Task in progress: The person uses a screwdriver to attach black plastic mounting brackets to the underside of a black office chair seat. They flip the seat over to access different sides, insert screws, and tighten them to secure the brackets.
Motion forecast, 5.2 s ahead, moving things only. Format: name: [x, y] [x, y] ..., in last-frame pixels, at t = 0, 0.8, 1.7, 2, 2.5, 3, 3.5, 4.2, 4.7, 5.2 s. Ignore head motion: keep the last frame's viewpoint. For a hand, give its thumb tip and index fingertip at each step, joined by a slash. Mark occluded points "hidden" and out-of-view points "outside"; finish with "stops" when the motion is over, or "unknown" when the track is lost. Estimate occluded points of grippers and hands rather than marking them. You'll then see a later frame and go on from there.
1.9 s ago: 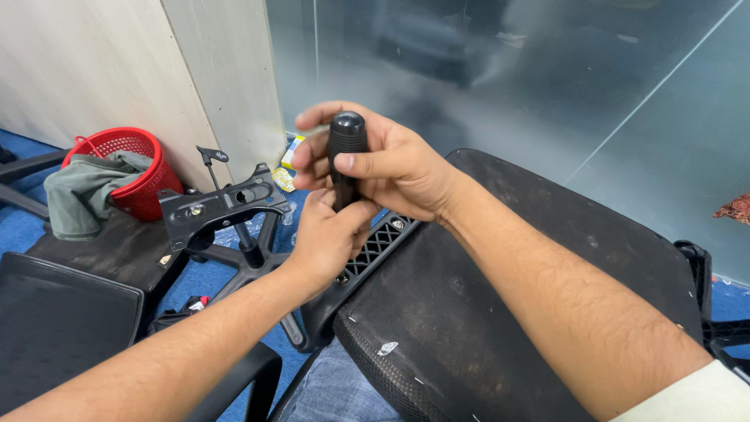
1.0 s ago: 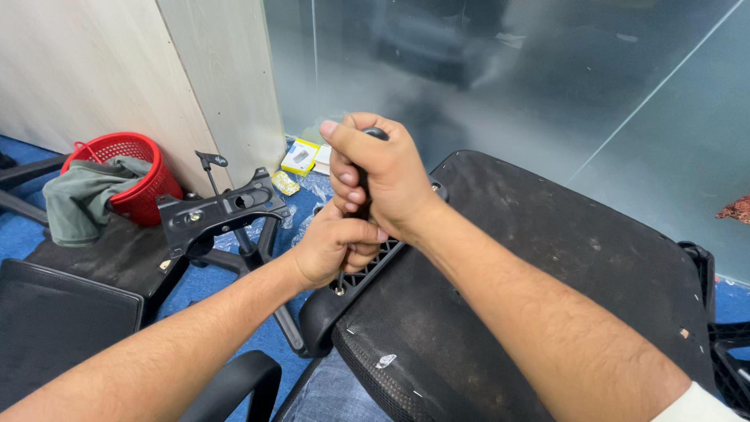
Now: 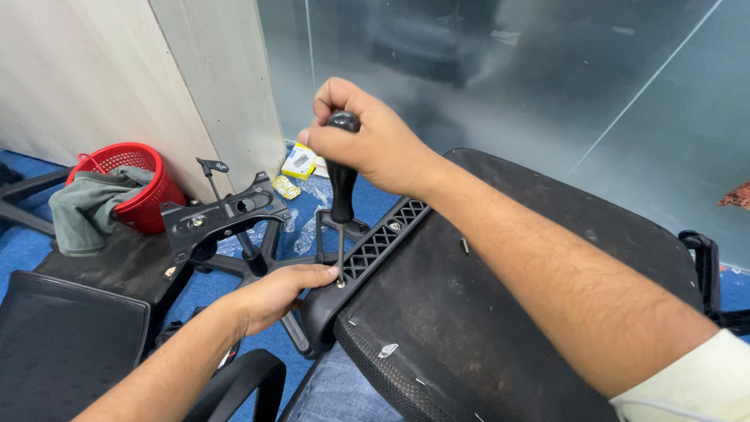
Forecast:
black-handled screwdriver: [342, 197] [340, 204] [342, 204] [342, 228] [339, 226] [346, 225] [344, 221] [343, 231] [343, 233] [329, 232]
silver screw: [341, 282] [335, 284] [330, 286] [324, 287] [325, 292] [327, 289] [327, 292] stops
left hand: [336, 269]/[348, 279] [336, 283]/[357, 282] stops
right hand: [298, 140]/[314, 130] [364, 212]/[325, 199] [373, 218]/[309, 180] [359, 207]/[346, 203] [363, 230]/[350, 209] [366, 225]/[343, 220] [365, 226]/[346, 216] [369, 236]/[360, 198] [361, 216]/[358, 211] [352, 219]/[346, 198]

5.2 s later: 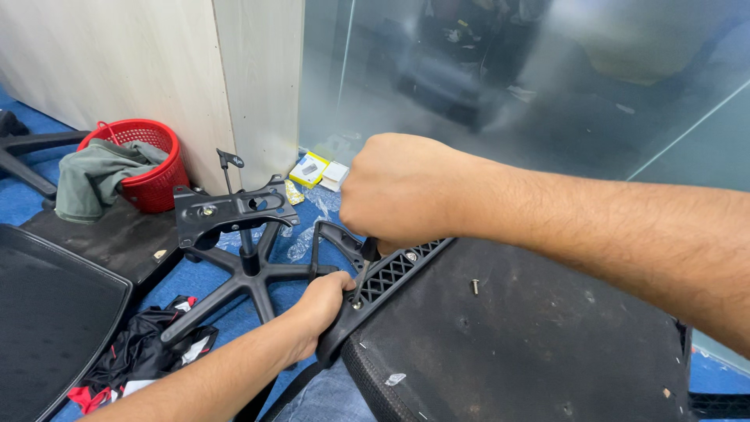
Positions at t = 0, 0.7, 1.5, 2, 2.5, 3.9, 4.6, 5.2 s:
black-handled screwdriver: [371, 246] [387, 234] [377, 248] [383, 236] [385, 248] [374, 266] [390, 240] [461, 274]
left hand: [352, 284]/[367, 302] [352, 281]/[364, 301] [350, 284]/[365, 301] [350, 280]/[363, 301] [350, 282]/[363, 302] [351, 283]/[369, 299] [353, 284]/[367, 299] [353, 301]/[372, 296]
right hand: [396, 238]/[395, 217] [407, 237]/[397, 221] [400, 256]/[399, 222] [402, 240]/[391, 223] [407, 248]/[404, 223] [387, 269]/[388, 222] [375, 265]/[402, 244] [467, 282]/[504, 279]

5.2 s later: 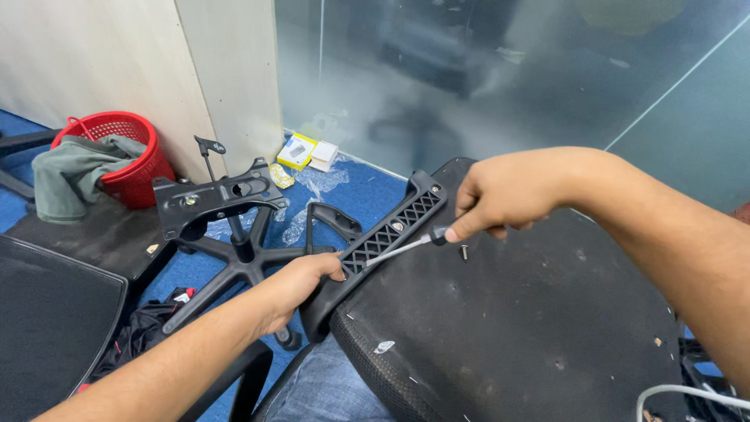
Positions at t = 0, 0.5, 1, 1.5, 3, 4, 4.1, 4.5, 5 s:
black-handled screwdriver: [443, 236] [506, 205] [498, 230] [496, 213] [453, 170] [510, 177] [511, 177] [520, 157] [499, 160]
left hand: [340, 273]/[360, 268] [363, 251]/[383, 255] [400, 226]/[403, 242] [403, 228]/[405, 245] [406, 220]/[410, 216] [437, 193]/[437, 211] [436, 192]/[437, 209] [427, 182]/[432, 205] [424, 180]/[430, 203]
right hand: [449, 242]/[486, 237] [532, 215]/[525, 202] [516, 216]/[514, 232] [508, 205]/[512, 209] [450, 155]/[493, 160] [525, 196]/[529, 173] [524, 193]/[530, 175] [534, 161]/[544, 145] [511, 166]/[519, 147]

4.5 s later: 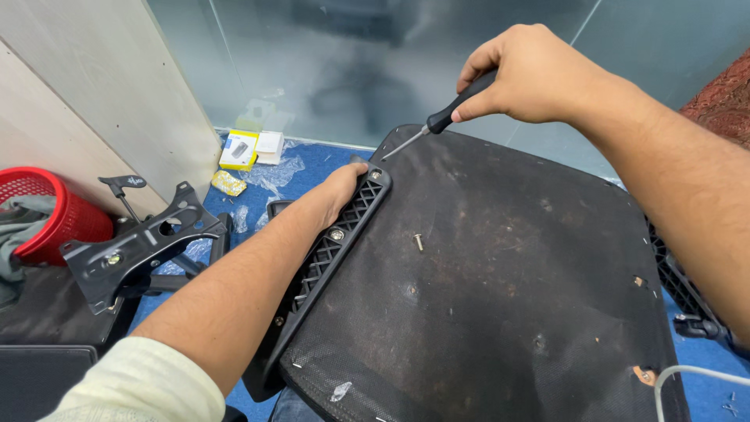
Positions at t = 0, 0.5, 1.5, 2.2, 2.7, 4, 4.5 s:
black-handled screwdriver: [444, 117] [421, 128] [410, 125] [388, 112] [386, 113] [418, 127] [395, 114]
left hand: [365, 166]/[378, 188] [361, 165]/[375, 187] [361, 165]/[375, 187] [361, 166]/[362, 188] stops
right hand: [460, 118]/[468, 95] [436, 133]/[440, 106] [428, 136]/[418, 108] [405, 124]/[396, 97] [405, 114]/[391, 105] [433, 142]/[437, 120] [411, 109]/[400, 105]

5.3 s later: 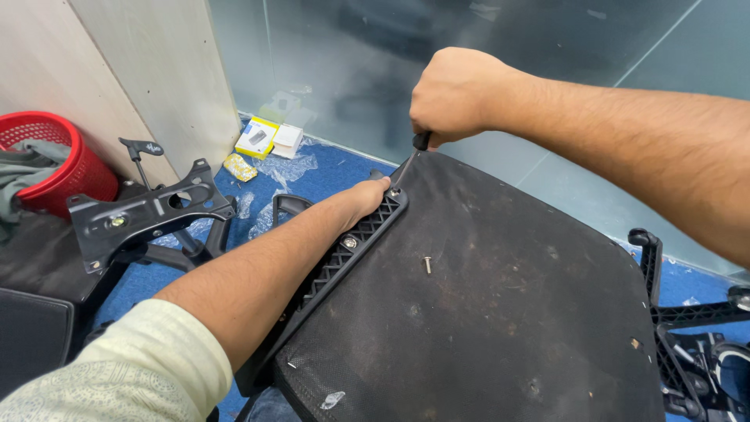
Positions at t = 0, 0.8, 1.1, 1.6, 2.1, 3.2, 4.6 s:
black-handled screwdriver: [421, 140] [415, 153] [456, 170] [424, 231] [439, 256] [466, 243] [428, 233]
black plastic armrest bracket: [330, 267] [329, 268] [318, 270] [317, 291] [314, 277] [317, 275] [315, 270]
left hand: [386, 178]/[377, 197] [383, 179]/[376, 196] [364, 206]/[365, 205] [348, 242]/[340, 243] [344, 233]/[338, 231] [353, 248]/[342, 236] [347, 242]/[334, 230]
right hand: [437, 149]/[439, 133] [431, 167]/[443, 136] [458, 185]/[477, 168] [422, 242]/[432, 246] [436, 268]/[442, 268] [449, 258]/[468, 277] [422, 263]/[438, 263]

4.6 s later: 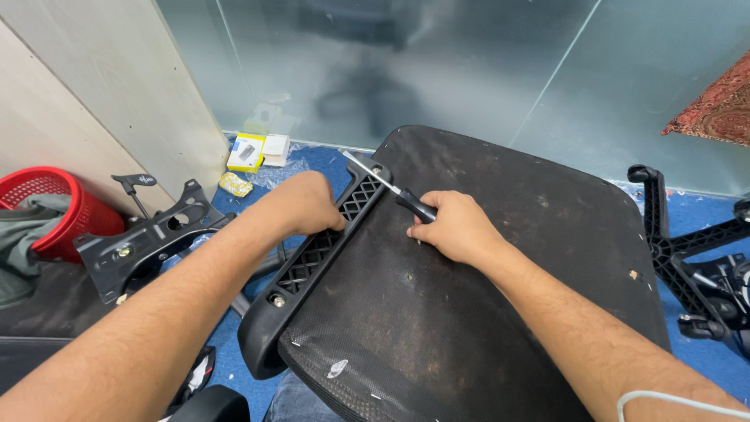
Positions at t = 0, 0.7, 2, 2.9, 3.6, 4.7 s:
black-handled screwdriver: [410, 203] [406, 204] [540, 231] [623, 259] [655, 274] [701, 348]
black office chair seat: [473, 277] [473, 277] [473, 277] [481, 284] [490, 288] [524, 313]
black plastic armrest bracket: [313, 257] [312, 258] [314, 256] [319, 254] [323, 248] [367, 287]
left hand: [338, 225]/[325, 218] [336, 215]/[329, 217] [341, 193]/[335, 228] [354, 228]/[357, 249] [357, 223]/[358, 242] [396, 278]/[394, 268]
right hand: [410, 232]/[424, 229] [403, 237]/[411, 233] [533, 244]/[545, 248] [609, 286]/[617, 277] [628, 267]/[631, 263] [661, 353]/[678, 334]

